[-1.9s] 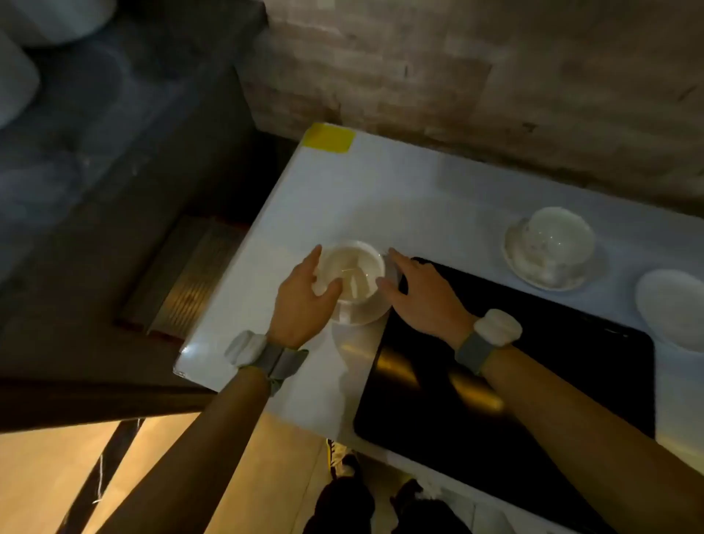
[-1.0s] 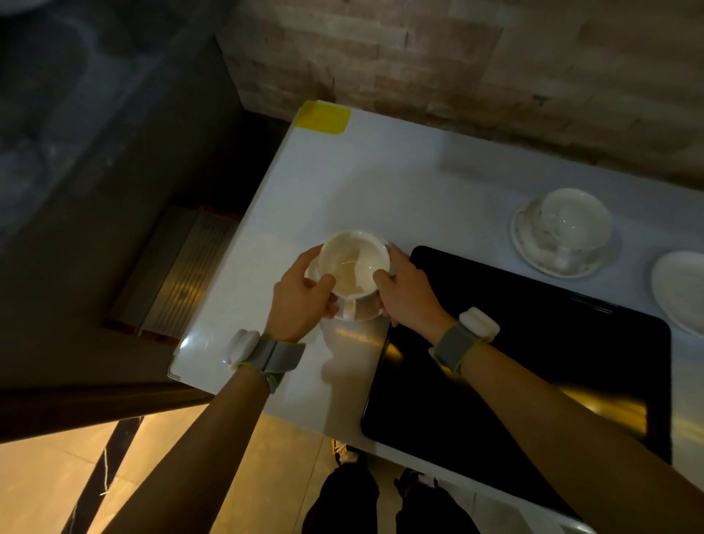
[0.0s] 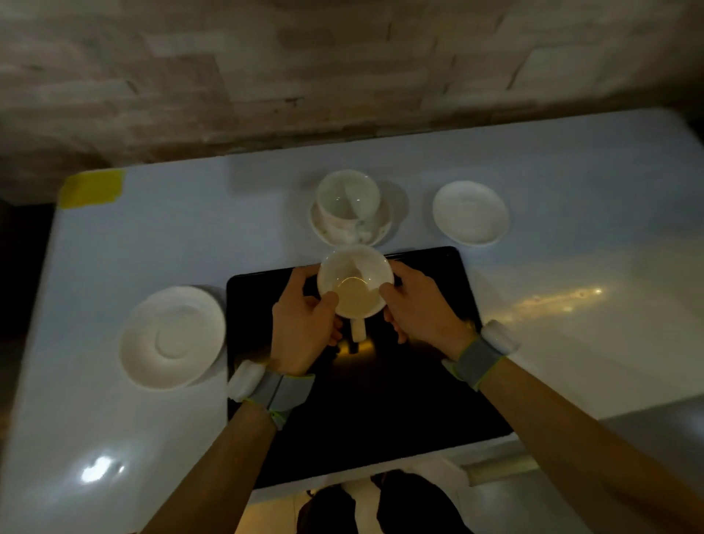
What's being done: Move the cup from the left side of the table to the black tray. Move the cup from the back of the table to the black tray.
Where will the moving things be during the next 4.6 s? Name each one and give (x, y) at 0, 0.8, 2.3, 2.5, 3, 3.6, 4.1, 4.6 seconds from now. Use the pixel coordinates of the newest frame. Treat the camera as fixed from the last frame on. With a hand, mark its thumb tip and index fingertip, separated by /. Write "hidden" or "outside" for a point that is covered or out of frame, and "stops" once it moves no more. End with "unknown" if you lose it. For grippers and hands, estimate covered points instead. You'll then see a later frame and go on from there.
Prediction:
white cup: (355, 282) (452, 265) stops
white cup: (349, 200) (349, 200) (349, 200) (349, 200) (349, 200) (351, 199) (352, 200) (361, 212)
left hand: (328, 295)/(326, 271) (426, 274)/(425, 256) (421, 264)/(409, 254) (385, 242)/(386, 246) (326, 203)/(329, 206) (333, 200)/(324, 193) (328, 207)/(328, 192) (336, 222)/(332, 200)
right hand: (383, 284)/(372, 262) (476, 268)/(465, 250) (474, 252)/(479, 243) (475, 229)/(479, 225) (409, 177)/(419, 175) (369, 199)/(370, 193) (376, 199)/(368, 190) (387, 212)/(380, 187)

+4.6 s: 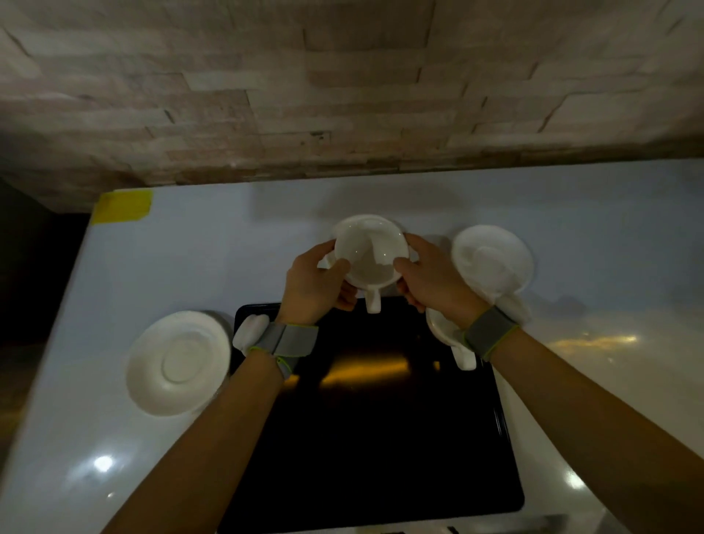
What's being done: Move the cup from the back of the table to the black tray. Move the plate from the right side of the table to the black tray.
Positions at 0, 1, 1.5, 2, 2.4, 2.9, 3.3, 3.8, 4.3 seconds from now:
white cup: (371, 255) (391, 319) stops
left hand: (344, 264)/(343, 240) (365, 326)/(362, 299) (366, 327)/(362, 302) (367, 325)/(364, 301) (369, 320)/(360, 299) (403, 266)/(405, 272) (455, 235)/(454, 243) (463, 252)/(450, 243) (455, 248)/(452, 240)
right hand: (397, 258)/(393, 231) (417, 320)/(412, 287) (415, 319)/(413, 288) (413, 319)/(417, 286) (415, 317)/(420, 284) (471, 276)/(471, 283) (532, 257)/(547, 251) (520, 270)/(532, 259) (524, 268)/(529, 258)

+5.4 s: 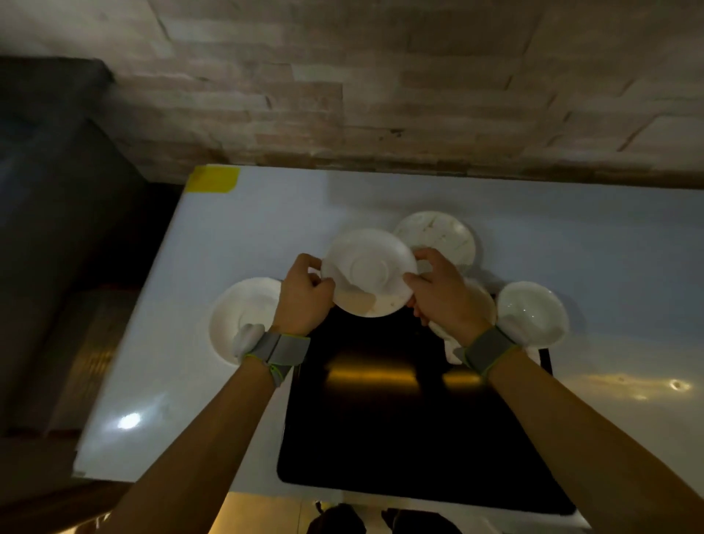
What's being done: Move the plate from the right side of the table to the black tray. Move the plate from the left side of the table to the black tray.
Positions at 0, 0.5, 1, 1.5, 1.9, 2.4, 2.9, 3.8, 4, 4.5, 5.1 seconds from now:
plain white saucer: (368, 272) (343, 310) (339, 319) (338, 327) (328, 346) (328, 346) (328, 346) (328, 346) (328, 346) hidden hidden
plain white saucer: (246, 317) (246, 317) (246, 317) (246, 317) (246, 317) (246, 317) (259, 324) (329, 313) (340, 318) (344, 326) (345, 325)
left hand: (328, 282)/(325, 275) (307, 317)/(307, 306) (306, 322)/(300, 300) (306, 326)/(298, 307) (294, 320)/(284, 306) (190, 333)/(181, 328) (218, 349)/(211, 342) (283, 315)/(283, 303) (295, 320)/(296, 306) (302, 324)/(304, 307) (304, 323)/(303, 310)
right hand: (408, 272)/(408, 256) (381, 311)/(383, 292) (380, 320)/(382, 304) (379, 328)/(382, 311) (374, 317)/(393, 296) (284, 272)/(300, 266) (280, 298)/(292, 294) (363, 298)/(372, 288) (375, 307)/(383, 291) (380, 318)/(390, 307) (381, 317)/(393, 308)

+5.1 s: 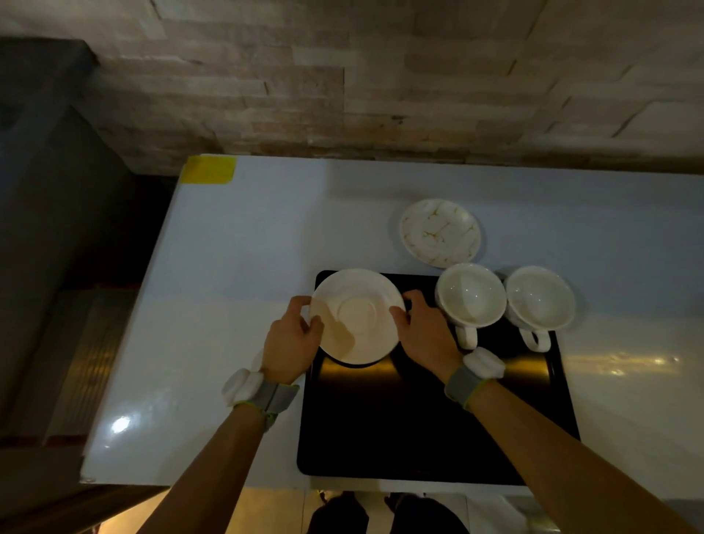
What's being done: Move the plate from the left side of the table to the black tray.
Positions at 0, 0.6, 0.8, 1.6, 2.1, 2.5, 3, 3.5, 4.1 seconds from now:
gold-veined white saucer: (440, 232) (440, 232) (440, 232) (438, 232) (404, 231) (358, 283) (355, 316) stops
left hand: (317, 315)/(313, 301) (355, 251)/(353, 257) (387, 231)/(383, 234) (404, 228)/(397, 226) (360, 235)/(359, 232) (313, 287)/(313, 279) (312, 318)/(314, 305) (315, 321)/(314, 302) (319, 318)/(309, 310)
right hand: (393, 305)/(403, 297) (459, 244)/(459, 247) (490, 218)/(492, 227) (471, 237)/(476, 239) (446, 231)/(446, 230) (401, 276)/(401, 271) (394, 311)/(395, 293) (395, 313)/(395, 288) (395, 309)/(401, 283)

